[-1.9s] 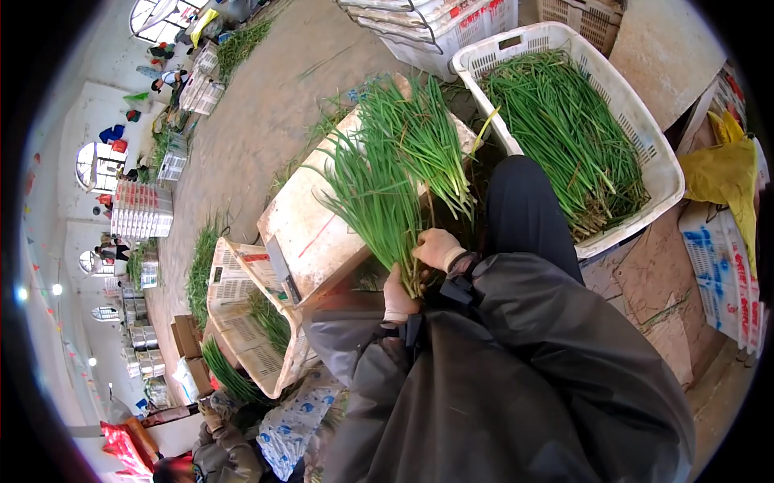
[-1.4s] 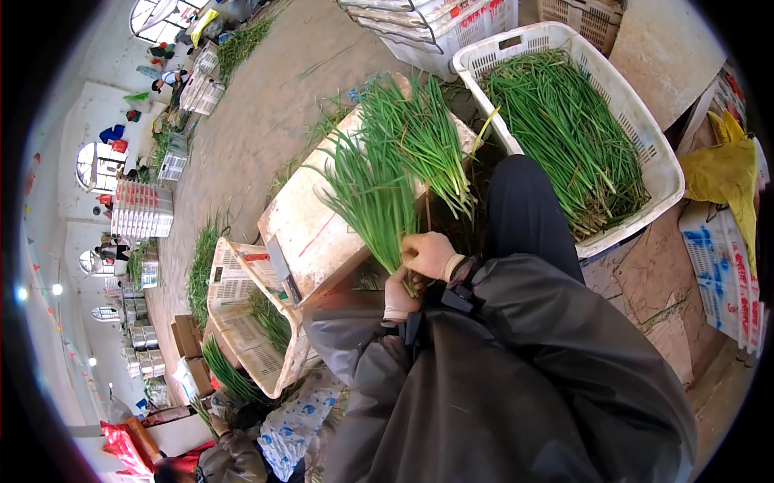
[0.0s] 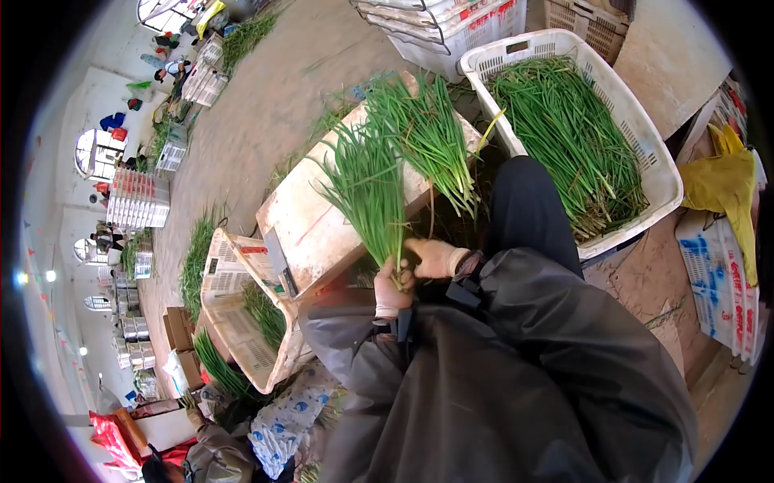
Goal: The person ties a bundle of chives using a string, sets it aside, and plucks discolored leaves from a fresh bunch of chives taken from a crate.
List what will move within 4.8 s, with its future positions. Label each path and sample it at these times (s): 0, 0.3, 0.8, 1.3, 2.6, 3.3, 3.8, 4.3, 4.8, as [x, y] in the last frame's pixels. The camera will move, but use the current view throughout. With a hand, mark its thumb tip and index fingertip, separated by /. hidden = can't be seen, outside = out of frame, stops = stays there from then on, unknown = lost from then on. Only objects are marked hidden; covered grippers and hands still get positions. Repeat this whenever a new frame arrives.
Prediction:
left hand: [388, 256]/[396, 256] [394, 260]/[401, 261] [403, 264]/[403, 265] [401, 265]/[405, 266] [411, 266]/[399, 258] [394, 260]/[403, 256] stops
right hand: [416, 272]/[409, 252] [423, 276]/[426, 278] [408, 240]/[411, 218] [408, 209]/[408, 216] [404, 250]/[403, 256] [400, 249]/[401, 245] [407, 236]/[404, 238] [403, 239]/[408, 243] [406, 270]/[409, 250]

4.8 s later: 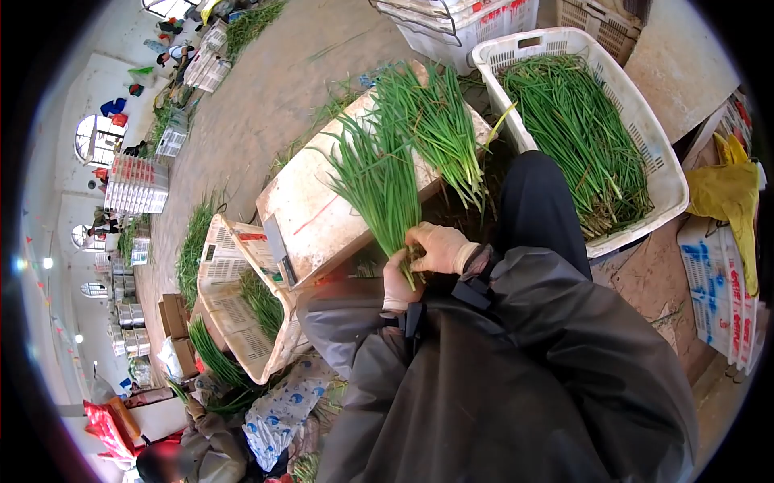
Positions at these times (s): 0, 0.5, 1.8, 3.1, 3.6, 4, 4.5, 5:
bunch of green chives: [383, 196] [385, 197] [382, 197] [373, 193] [368, 196] [362, 188] [368, 190] [366, 234]
left hand: [403, 250]/[416, 243] [408, 255]/[415, 248] [402, 246]/[413, 240] [394, 243]/[405, 241] [389, 240]/[404, 234] [408, 240]/[407, 241] [420, 264]/[416, 260] [392, 267]/[417, 262]
right hand: [412, 261]/[415, 241] [426, 270]/[424, 265] [416, 264]/[418, 257] [469, 248]/[468, 238] [405, 226]/[406, 234] [399, 238]/[396, 228] [416, 233]/[414, 237] [417, 257]/[413, 272]

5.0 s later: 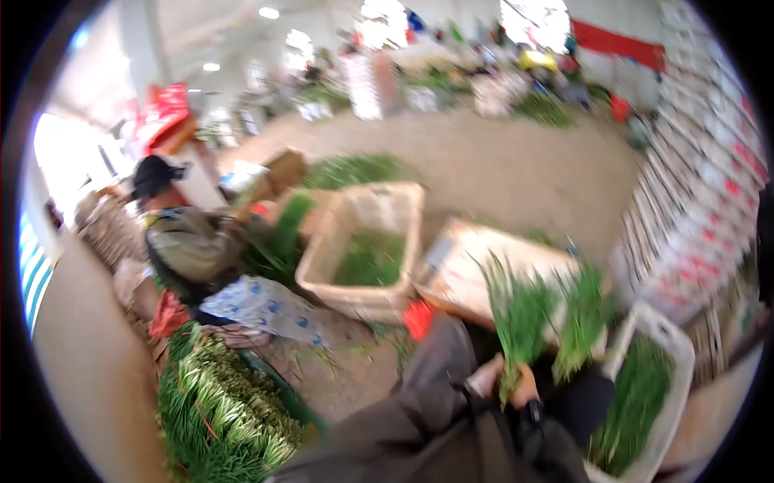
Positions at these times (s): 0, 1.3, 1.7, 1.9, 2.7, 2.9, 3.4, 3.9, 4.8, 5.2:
left hand: [505, 352]/[519, 365] [507, 364]/[511, 364] [505, 372]/[508, 376] [507, 379]/[508, 383] [513, 369]/[517, 373] [513, 371]/[515, 374] [514, 375]/[513, 373] stops
right hand: [519, 363]/[508, 367] [521, 371]/[513, 368] [517, 367]/[514, 364] [515, 366]/[514, 362] [519, 358]/[511, 366] [520, 360]/[527, 361] [530, 357]/[533, 355] [512, 362]/[520, 347] [520, 362]/[519, 363] [532, 354]/[531, 355]

